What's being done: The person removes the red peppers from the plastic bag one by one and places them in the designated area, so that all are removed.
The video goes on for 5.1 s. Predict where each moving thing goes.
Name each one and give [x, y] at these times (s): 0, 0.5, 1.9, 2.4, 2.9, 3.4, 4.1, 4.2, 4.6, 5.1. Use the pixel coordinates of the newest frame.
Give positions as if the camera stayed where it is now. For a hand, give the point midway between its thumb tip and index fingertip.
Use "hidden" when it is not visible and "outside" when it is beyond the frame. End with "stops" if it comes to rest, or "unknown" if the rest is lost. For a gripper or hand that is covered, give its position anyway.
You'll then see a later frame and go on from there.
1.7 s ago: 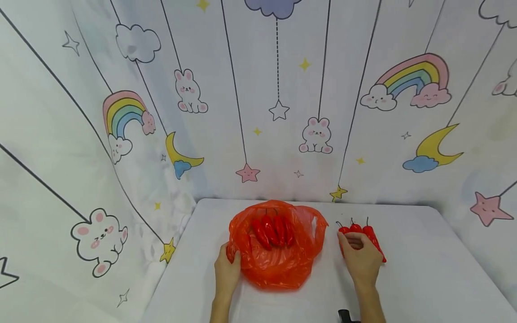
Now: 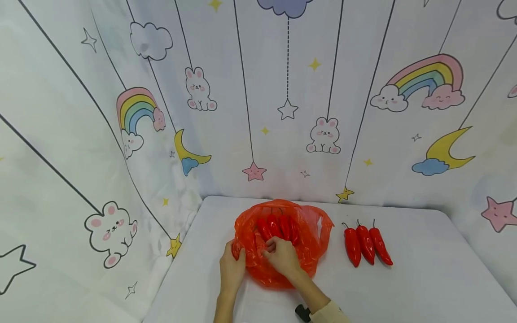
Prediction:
red pepper: hidden hidden [255, 242] [256, 243] [260, 241] [263, 241] [276, 238] [279, 237] [292, 233] [301, 232]
right hand: [265, 251] [259, 254] [256, 255] [258, 257] [262, 254] [267, 252] [282, 250] [284, 249] [295, 244] [305, 242]

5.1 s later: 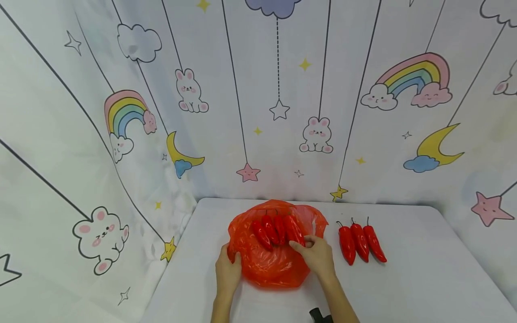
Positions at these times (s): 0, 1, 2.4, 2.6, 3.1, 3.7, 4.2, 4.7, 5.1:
red pepper: [295, 231] [311, 229] [334, 238] [337, 239] [338, 243] [339, 244] stops
right hand: [299, 242] [316, 241] [338, 249] [341, 253] [342, 262] [345, 264] [345, 243] [323, 228] [303, 230]

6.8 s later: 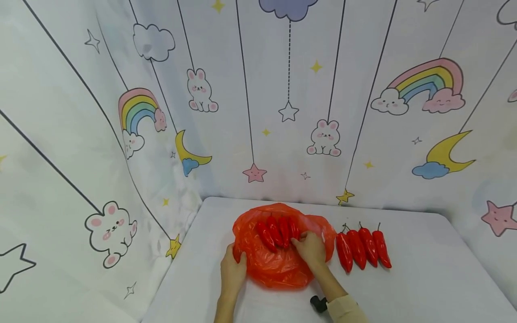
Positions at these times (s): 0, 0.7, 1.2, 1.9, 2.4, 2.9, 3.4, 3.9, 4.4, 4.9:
red pepper: [295, 229] [295, 229] [293, 229] [290, 232] [299, 230] [307, 231] [317, 233] [329, 235] [339, 240] [353, 246]
right hand: [299, 241] [300, 241] [300, 241] [299, 246] [306, 243] [314, 244] [324, 247] [336, 250] [346, 255] [359, 262]

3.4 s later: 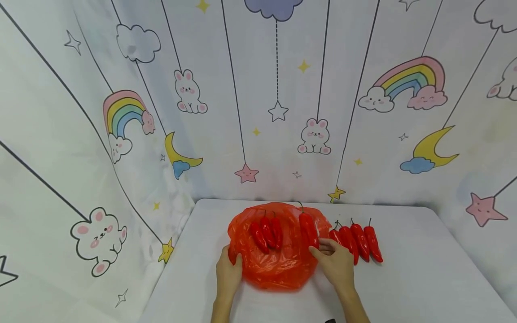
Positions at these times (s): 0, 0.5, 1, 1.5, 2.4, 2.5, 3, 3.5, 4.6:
red pepper: [309, 231] [321, 233] [331, 237] [345, 243] [375, 256] [377, 259] [381, 265] [381, 269] [380, 270]
right hand: [317, 244] [329, 247] [339, 251] [351, 258] [384, 273] [386, 276] [392, 284] [393, 288] [390, 278]

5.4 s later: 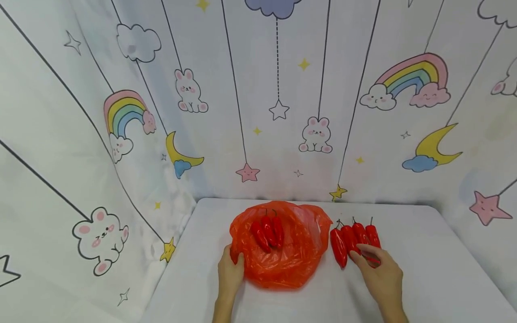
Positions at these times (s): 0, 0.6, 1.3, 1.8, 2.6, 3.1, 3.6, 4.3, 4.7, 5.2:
right hand: [359, 250] [330, 238] [296, 238] [287, 238] [282, 238] [282, 239] [285, 239] [288, 242] [290, 244] [293, 248]

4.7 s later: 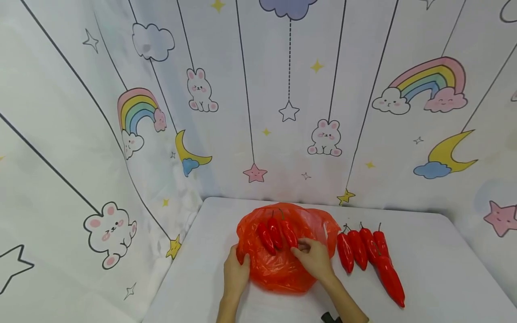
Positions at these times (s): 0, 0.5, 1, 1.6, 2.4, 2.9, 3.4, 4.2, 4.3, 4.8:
red pepper: [290, 235] [292, 238] [299, 241] [309, 245] [331, 252] [341, 257] [353, 264] [369, 274] [371, 276] [372, 278]
right hand: [296, 246] [299, 250] [304, 252] [315, 258] [337, 265] [346, 270] [358, 276] [374, 290] [376, 292] [379, 297]

